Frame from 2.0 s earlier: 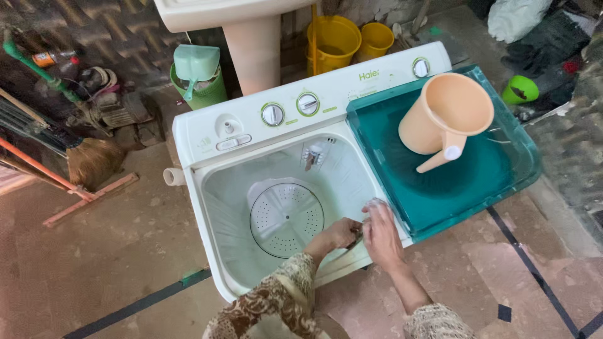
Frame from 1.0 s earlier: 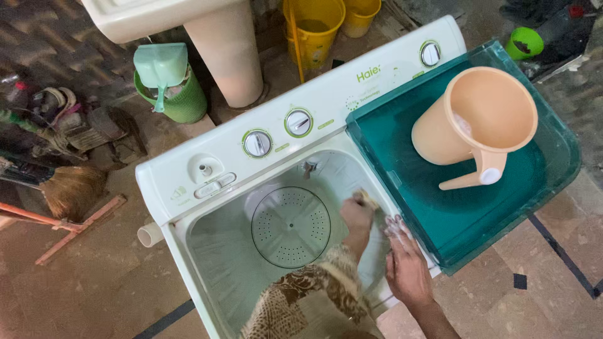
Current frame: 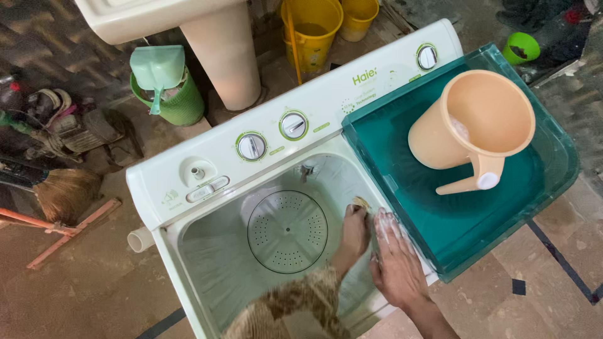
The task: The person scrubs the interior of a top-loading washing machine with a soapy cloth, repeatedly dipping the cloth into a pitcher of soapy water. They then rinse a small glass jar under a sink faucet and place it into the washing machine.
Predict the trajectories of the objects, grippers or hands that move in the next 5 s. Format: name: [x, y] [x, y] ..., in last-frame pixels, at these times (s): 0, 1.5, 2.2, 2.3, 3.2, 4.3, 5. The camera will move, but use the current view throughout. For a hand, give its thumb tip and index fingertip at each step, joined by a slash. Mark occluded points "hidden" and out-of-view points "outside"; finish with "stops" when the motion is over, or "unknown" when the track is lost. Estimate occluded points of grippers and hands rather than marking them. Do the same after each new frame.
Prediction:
small yellowish soapy cloth: [361, 203] [348, 194] [340, 191] [346, 190] [324, 177] [340, 198] [358, 216]
left hand: [366, 215]/[366, 213] [354, 200]/[356, 202] [345, 201]/[347, 202] [355, 204]/[352, 195] [314, 181]/[315, 176] [347, 206]/[347, 208] [372, 226]/[370, 227]
right hand: [375, 259]/[378, 214] [365, 228]/[354, 194] [367, 230]/[356, 195] [367, 229]/[357, 195] [366, 221]/[354, 193] [364, 222]/[362, 189] [366, 219]/[368, 188]

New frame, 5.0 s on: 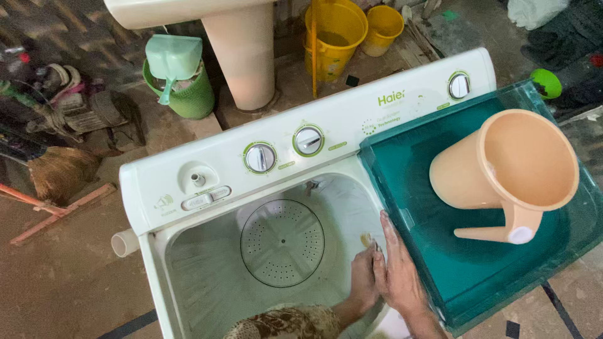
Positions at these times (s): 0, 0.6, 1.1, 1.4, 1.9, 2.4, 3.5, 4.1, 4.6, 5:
small yellowish soapy cloth: [368, 242] [353, 226] [342, 185] [340, 208] [369, 238] [351, 249] [513, 179] hidden hidden hidden
left hand: [382, 255]/[379, 255] [364, 239]/[363, 232] [355, 197]/[344, 187] [343, 205]/[342, 213] [380, 237]/[383, 241] [351, 247]/[356, 241] [492, 192]/[486, 168] [541, 186]/[510, 130] [563, 186]/[531, 133] [549, 213]/[550, 165]
right hand: [380, 251]/[386, 217] [380, 254]/[383, 219] [382, 249]/[379, 214] [382, 251]/[378, 214] [384, 247]/[384, 217] [376, 261]/[374, 236] [534, 188]/[503, 173] [479, 169]/[471, 161] [486, 162]/[482, 159] [484, 161]/[490, 153]

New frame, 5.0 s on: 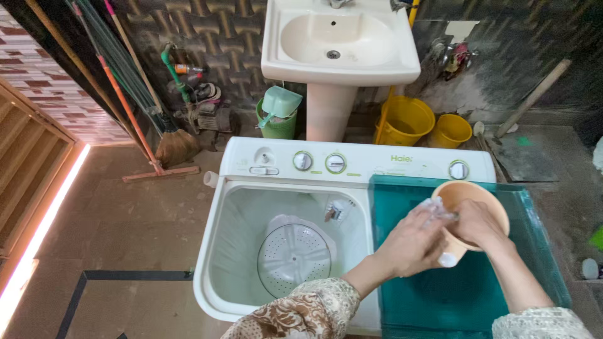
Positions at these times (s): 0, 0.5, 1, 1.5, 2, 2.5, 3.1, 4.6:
small yellowish soapy cloth: hidden [471, 210] [295, 217] [328, 197] [295, 191] [254, 189] [233, 206] [247, 313]
left hand: [443, 246]/[448, 216] [418, 252]/[425, 213] [281, 217]/[280, 196] [235, 230]/[237, 224] [234, 230]/[232, 227] [233, 239]/[228, 232] [229, 256]/[226, 251] [235, 296]/[232, 297]
right hand: [447, 227]/[456, 225] [466, 216]/[471, 202] [304, 213]/[305, 209] [323, 192]/[327, 193] [294, 193]/[299, 187] [250, 189]/[257, 183] [236, 216]/[233, 206] [250, 316]/[243, 311]

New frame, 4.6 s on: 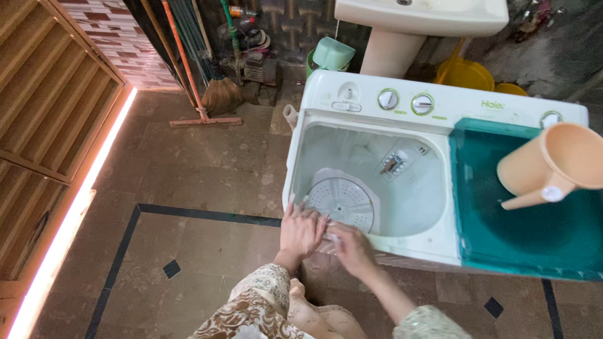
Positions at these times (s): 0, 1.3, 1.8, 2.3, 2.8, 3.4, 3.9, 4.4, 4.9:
small yellowish soapy cloth: [329, 235] [445, 246] [449, 236] [426, 244] [434, 246] [444, 236] [440, 222] [435, 209] [434, 197]
left hand: [325, 215]/[317, 219] [405, 251]/[396, 250] [411, 247]/[402, 245] [424, 251]/[434, 235] [433, 248]/[432, 233] [436, 232]/[433, 224] [444, 227]/[434, 219] [434, 209]/[436, 209] [437, 200]/[432, 196]
right hand: [332, 238]/[325, 234] [439, 264]/[436, 240] [448, 252]/[443, 233] [432, 254]/[442, 247] [443, 272]/[446, 258] [424, 270]/[444, 251] [424, 248]/[449, 228] [435, 223]/[442, 210] [432, 213]/[441, 199]

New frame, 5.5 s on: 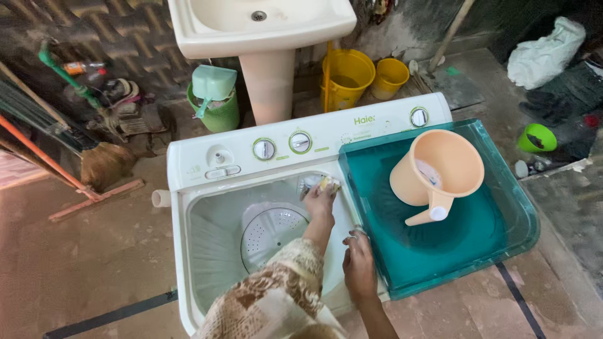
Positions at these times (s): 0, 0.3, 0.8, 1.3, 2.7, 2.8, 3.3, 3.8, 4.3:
small yellowish soapy cloth: [325, 185] [322, 212] [305, 237] [306, 182] [275, 198] [289, 193] [292, 195] [287, 191] [282, 198]
left hand: [330, 185]/[324, 182] [325, 214]/[315, 208] [300, 231]/[299, 228] [225, 214]/[228, 208] [211, 211]/[209, 197] [209, 208]/[209, 198] [208, 208]/[208, 199] [211, 217]/[214, 201] [263, 219]/[269, 191]
right hand: [351, 252]/[347, 243] [346, 249]/[345, 235] [305, 242]/[305, 231] [310, 177]/[313, 174] [280, 188]/[282, 184] [286, 185]/[290, 180] [291, 185]/[291, 180] [285, 186]/[284, 180] [281, 202]/[287, 191]

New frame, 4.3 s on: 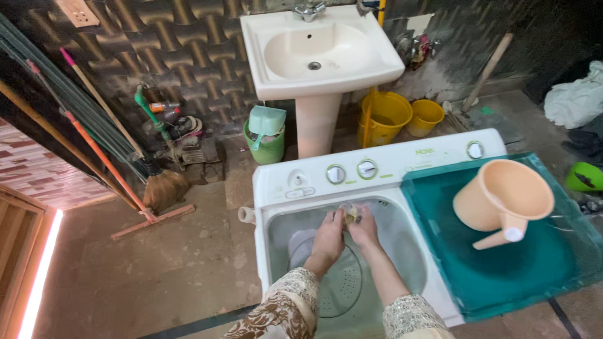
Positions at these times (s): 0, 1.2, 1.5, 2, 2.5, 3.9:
small yellowish soapy cloth: [351, 215] [525, 194] [534, 197] hidden hidden [386, 199]
left hand: [337, 233]/[342, 207] [517, 233]/[527, 199] [524, 233]/[525, 189] [514, 232]/[516, 194] [533, 218]/[532, 184] [363, 217]/[364, 206]
right hand: [348, 219]/[353, 210] [532, 196]/[531, 189] [525, 193]/[536, 187] [494, 192]/[494, 190] [489, 191]/[486, 187] [381, 197]/[391, 200]

